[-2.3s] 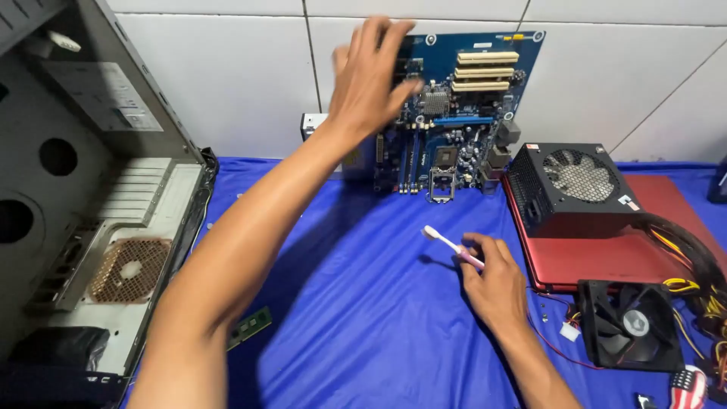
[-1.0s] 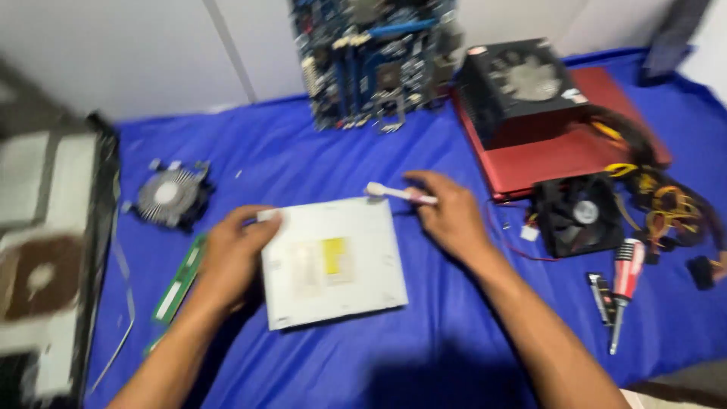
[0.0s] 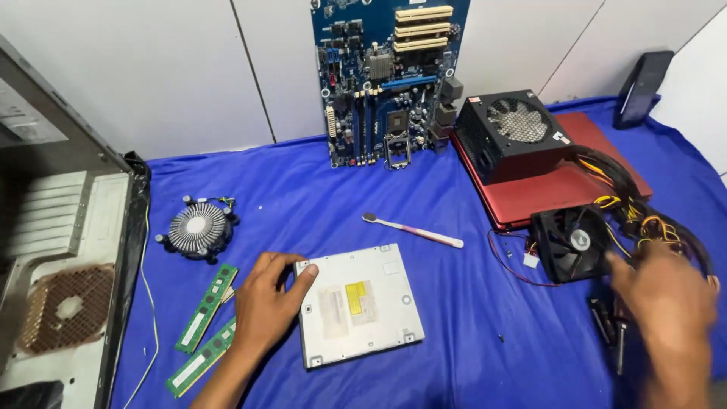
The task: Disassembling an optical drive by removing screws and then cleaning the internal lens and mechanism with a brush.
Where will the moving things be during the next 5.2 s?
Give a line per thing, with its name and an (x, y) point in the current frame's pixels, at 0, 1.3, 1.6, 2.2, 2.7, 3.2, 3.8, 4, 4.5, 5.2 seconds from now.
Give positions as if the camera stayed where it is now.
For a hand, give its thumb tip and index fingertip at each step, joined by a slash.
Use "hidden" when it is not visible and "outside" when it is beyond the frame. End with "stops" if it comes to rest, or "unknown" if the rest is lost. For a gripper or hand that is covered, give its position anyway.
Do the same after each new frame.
stars-and-stripes screwdriver: (620, 324) (399, 210) (419, 203) (404, 205) (400, 207) (396, 207) (380, 202) (386, 203) (387, 204) (377, 212)
left hand: (311, 270)/(306, 266) (340, 285)/(344, 248) (337, 284)/(346, 254) stops
right hand: (610, 256)/(639, 268) (414, 208)/(423, 159) (438, 200)/(462, 158) (421, 207)/(442, 164) (419, 208)/(439, 166) (414, 209)/(431, 167) (391, 183)/(397, 160) (402, 184)/(408, 161) (405, 183)/(409, 161) (410, 194)/(391, 185)

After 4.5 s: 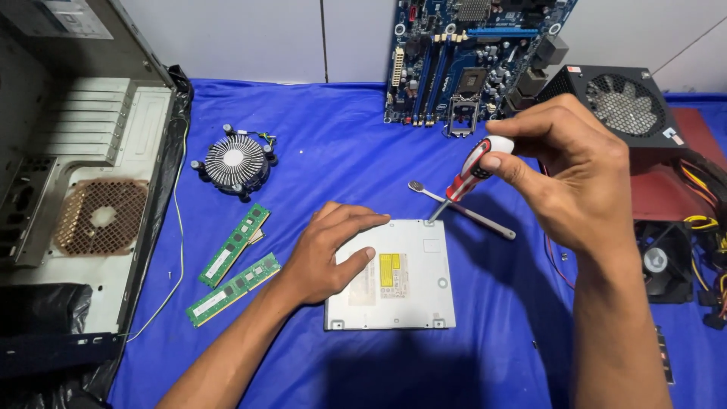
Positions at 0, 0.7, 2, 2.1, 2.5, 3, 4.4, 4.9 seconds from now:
right hand: (481, 155)/(494, 127) (490, 169)/(468, 154) (466, 161)/(488, 150) (472, 159)/(498, 131) (473, 159)/(483, 133) (491, 156)/(483, 124) (476, 162)/(466, 133) (482, 150)/(484, 120)

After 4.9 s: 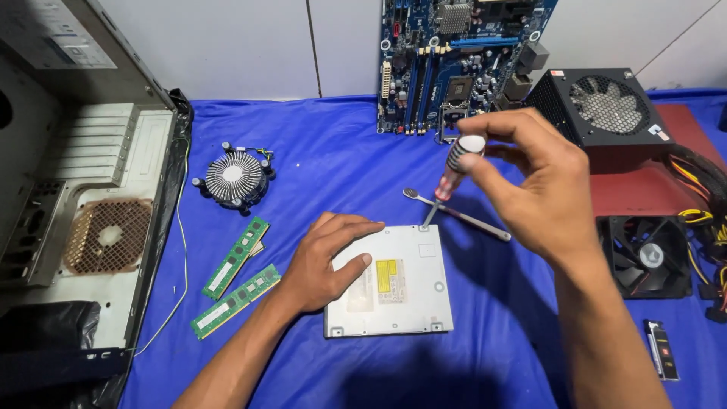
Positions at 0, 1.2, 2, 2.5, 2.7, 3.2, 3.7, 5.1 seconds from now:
left hand: (369, 257)/(381, 229) (368, 256)/(380, 228) (369, 256)/(381, 228) (369, 256)/(380, 229) (369, 255)/(381, 227) (369, 255)/(381, 228) (369, 256)/(380, 229) (366, 278)/(413, 245)
right hand: (463, 155)/(463, 127) (454, 160)/(463, 137) (454, 165)/(457, 137) (471, 154)/(457, 126) (456, 154)/(455, 129) (439, 179)/(444, 145) (466, 169)/(443, 132) (455, 161)/(454, 135)

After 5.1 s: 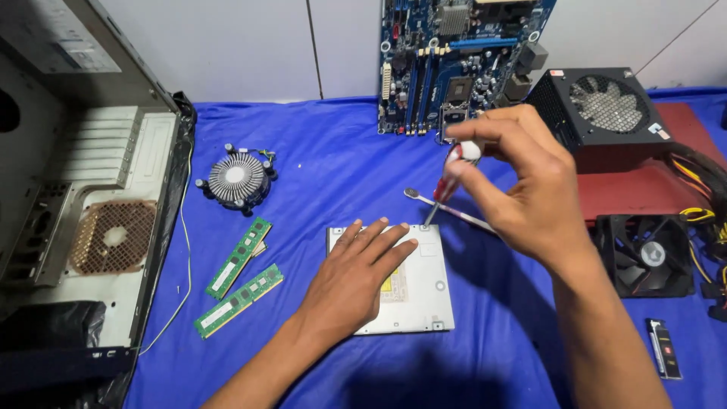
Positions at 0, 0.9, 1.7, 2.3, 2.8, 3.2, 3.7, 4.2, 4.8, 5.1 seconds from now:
stars-and-stripes screwdriver: (451, 182) (486, 205) (505, 256) (517, 260) (526, 255) (503, 257) (499, 252) stops
small screw: (426, 227) (332, 193) stops
left hand: (367, 276)/(413, 243) (369, 278)/(412, 244) (418, 220)/(423, 213) (432, 216)/(420, 206) (325, 204)/(321, 198) (327, 211)/(325, 207) (326, 244)/(334, 220) (321, 272)/(325, 225) (322, 275)/(325, 229) (334, 285)/(334, 222)
right hand: (454, 159)/(452, 133) (472, 199)/(469, 150) (445, 248)/(439, 213) (445, 249)/(441, 214) (461, 244)/(459, 212) (455, 239)/(455, 211) (448, 250)/(449, 255) (453, 256)/(452, 262) (450, 262)/(444, 268) (445, 269)/(443, 255)

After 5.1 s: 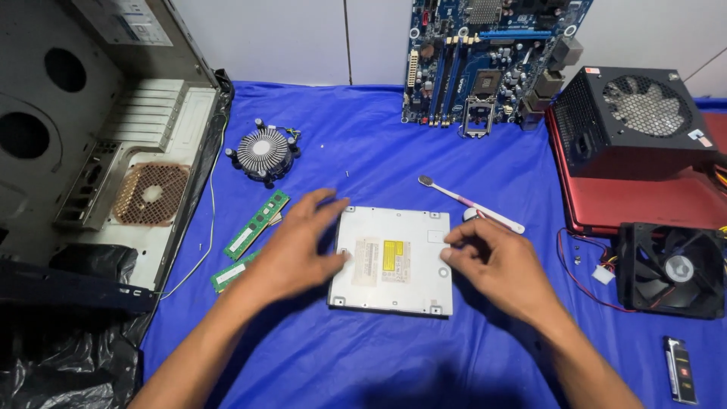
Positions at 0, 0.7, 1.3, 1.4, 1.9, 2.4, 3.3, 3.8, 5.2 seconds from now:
pink and white toothbrush: (471, 204) (471, 204) (471, 204) (471, 204) (471, 204) (471, 204) (471, 204) (471, 204) (456, 219)
silver drive cover with yellow label: (391, 260) (398, 260) (398, 260) (400, 259) (414, 222) (358, 111) (350, 69) stops
left hand: (341, 259)/(347, 200) (412, 322)/(432, 227) (435, 319)/(449, 225) (433, 320)/(452, 224) (426, 288)/(439, 156) (399, 158)/(399, 60) (380, 108)/(402, 36) (376, 153)/(374, 128) (340, 219)/(347, 203)
right hand: (451, 257)/(451, 243) (452, 246)/(448, 227) (456, 242)/(452, 219) (460, 237)/(456, 212) (483, 214)/(475, 201) (487, 215)/(482, 211) (479, 218)/(477, 209) (495, 207)/(490, 196) (471, 223)/(482, 224)

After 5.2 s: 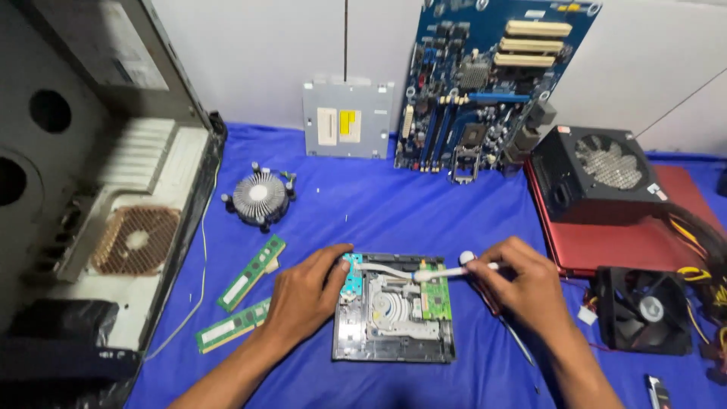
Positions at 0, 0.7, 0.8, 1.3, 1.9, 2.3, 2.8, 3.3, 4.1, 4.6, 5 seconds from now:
pink and white toothbrush: (466, 270) (484, 277) (476, 297) (476, 290) (480, 274) (484, 264) (463, 263) (449, 260) (392, 279) (400, 286) (490, 283)
right hand: (469, 267)/(479, 268) (489, 271)/(503, 272) (476, 290)/(489, 290) (481, 284)/(493, 282) (486, 268)/(503, 271) (494, 260)/(508, 266) (476, 262)/(484, 264) (465, 262)/(468, 261) (405, 280)/(412, 278) (416, 286)/(421, 281) (499, 257)/(512, 273)

